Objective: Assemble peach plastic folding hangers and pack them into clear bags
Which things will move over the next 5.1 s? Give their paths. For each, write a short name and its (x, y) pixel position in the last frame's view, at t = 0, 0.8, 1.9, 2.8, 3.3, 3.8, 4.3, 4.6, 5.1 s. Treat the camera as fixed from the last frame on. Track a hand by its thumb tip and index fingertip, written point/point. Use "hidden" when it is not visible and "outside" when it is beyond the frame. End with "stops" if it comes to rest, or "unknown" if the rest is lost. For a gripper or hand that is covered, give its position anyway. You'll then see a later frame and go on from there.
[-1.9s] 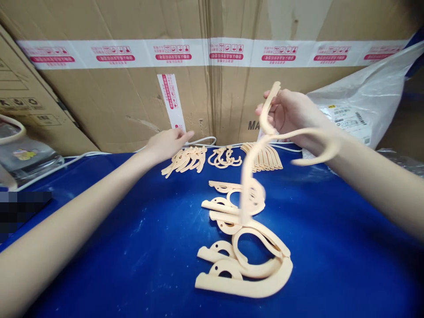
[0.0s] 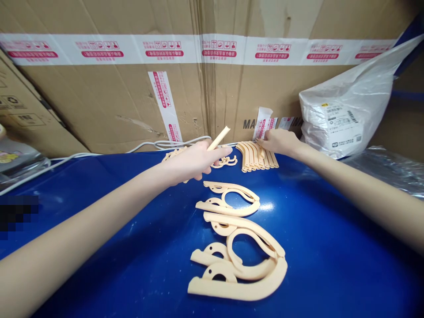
peach folding hanger: (211, 148) (218, 150) (233, 149) (237, 118) (252, 117) (293, 137) (235, 123) (231, 130) (260, 126)
peach hanger hook: hidden hidden hidden hidden (220, 119) (220, 142) hidden hidden hidden
peach hanger end piece: hidden hidden hidden hidden hidden hidden hidden (230, 148) (203, 136)
left hand: (232, 151)/(220, 155) (237, 149)/(234, 154) (247, 145)/(246, 149) (233, 113)/(233, 121) (222, 104)/(215, 123) (223, 138)/(220, 150) (222, 121)/(224, 137) (226, 124)/(229, 130) (205, 125)/(201, 134)
right hand: (257, 141)/(265, 143) (261, 149)/(263, 152) (265, 158)/(277, 157) (241, 123)/(245, 128) (252, 108)/(251, 110) (261, 104)/(252, 113) (258, 113)/(268, 106) (242, 126)/(243, 127) (252, 117)/(250, 127)

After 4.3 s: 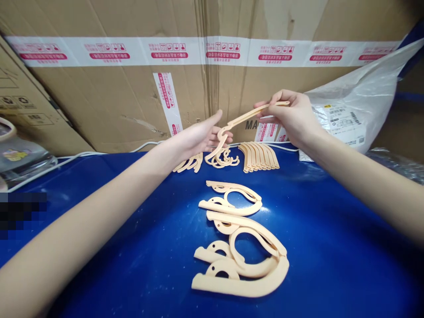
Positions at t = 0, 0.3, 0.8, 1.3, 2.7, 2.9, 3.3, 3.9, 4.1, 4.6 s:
peach folding hanger: (238, 124) (234, 130) (262, 127) (279, 134) (272, 155) hidden hidden hidden hidden hidden
peach hanger end piece: hidden (232, 148) (207, 136) (172, 157) (166, 163) hidden hidden hidden hidden hidden
left hand: (225, 122)/(227, 138) (229, 125)/(232, 130) (209, 126)/(204, 134) (183, 150)/(171, 155) (161, 170)/(163, 163) (179, 158)/(180, 149) (244, 175)/(246, 162) (239, 163)/(250, 163) stops
right hand: (260, 114)/(271, 107) (245, 127)/(246, 128) (255, 118)/(252, 128) (279, 136)/(280, 136) (273, 157)/(268, 156) (273, 155)/(269, 157) (276, 154)/(276, 154) (267, 158)/(269, 155) (264, 159)/(267, 155) (264, 159)/(265, 153)

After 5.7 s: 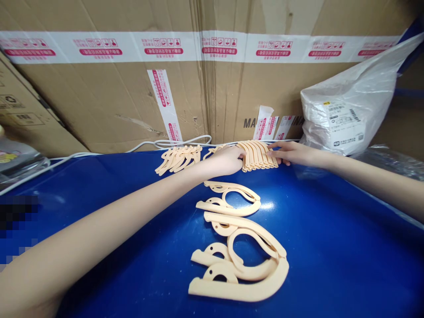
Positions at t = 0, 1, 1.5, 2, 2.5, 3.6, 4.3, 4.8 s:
peach folding hanger: (232, 199) (233, 200) (236, 167) (278, 149) (296, 124) (204, 146) (233, 146) (229, 149)
peach hanger end piece: hidden hidden hidden (205, 114) (174, 148) hidden hidden hidden
curved peach hanger arm: hidden hidden hidden hidden hidden (261, 122) (271, 151) (272, 156)
left hand: (238, 162)/(248, 163) (211, 191)/(213, 182) (218, 142)/(220, 146) (205, 110)/(202, 124) (190, 132)/(186, 137) (218, 157)/(213, 149) (249, 145)/(249, 147) (248, 104)/(244, 135)
right hand: (262, 156)/(263, 152) (226, 188)/(229, 185) (229, 140)/(224, 135) (238, 110)/(234, 118) (261, 78)/(255, 77) (243, 114)/(240, 126) (265, 142)/(271, 151) (251, 113)/(246, 138)

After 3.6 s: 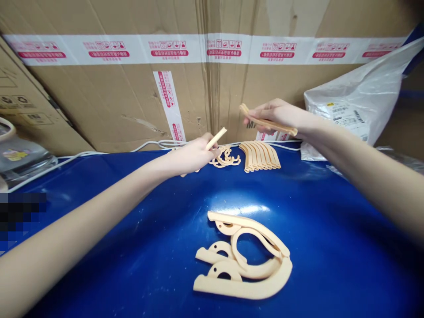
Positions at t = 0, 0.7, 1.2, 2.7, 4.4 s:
peach folding hanger: (209, 147) (237, 147) (233, 149) (303, 142) (265, 125)
curved peach hanger arm: (266, 123) (275, 152) (277, 156) hidden hidden
left hand: (224, 157)/(218, 150) (253, 146)/(253, 147) (253, 105)/(248, 136) (223, 126)/(222, 141) (186, 143)/(179, 145)
right hand: (248, 115)/(244, 127) (269, 143)/(275, 152) (256, 114)/(251, 138) (263, 111)/(258, 121) (263, 126)/(267, 125)

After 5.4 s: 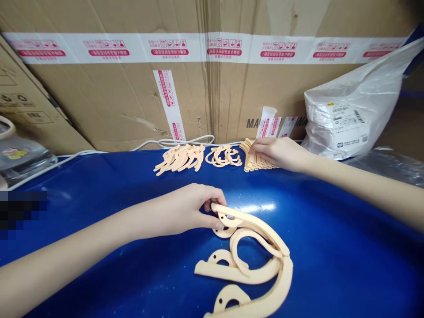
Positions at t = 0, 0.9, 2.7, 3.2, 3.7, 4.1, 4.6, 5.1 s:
peach folding hanger: (262, 261) (265, 251) (321, 145) (303, 150) (226, 142) (222, 136) (228, 133) (228, 129)
left hand: (230, 232)/(223, 221) (239, 199)/(236, 202) (202, 133)/(192, 142) unknown
right hand: (258, 153)/(252, 155) (257, 157)/(250, 160) (269, 109)/(261, 111) (264, 113)/(258, 110) (263, 118)/(269, 114) (247, 139)/(245, 130) (251, 137)/(246, 124) (250, 129)/(248, 128)

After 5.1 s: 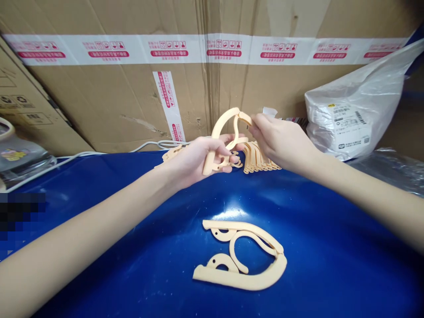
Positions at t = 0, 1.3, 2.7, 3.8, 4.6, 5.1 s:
peach folding hanger: (229, 131) (237, 145) (233, 142) (293, 147) (238, 136) (275, 125)
peach hanger end piece: hidden hidden hidden hidden (237, 154) (207, 148)
left hand: (233, 156)/(247, 138) (256, 142)/(257, 143) (242, 117)/(243, 133) (226, 142)/(221, 152) (236, 134)/(237, 145) (209, 131)/(209, 143)
right hand: (251, 131)/(248, 130) (255, 140)/(255, 142) (234, 132)/(237, 147) (268, 105)/(256, 113) (250, 130)/(249, 129) (264, 112)/(258, 125)

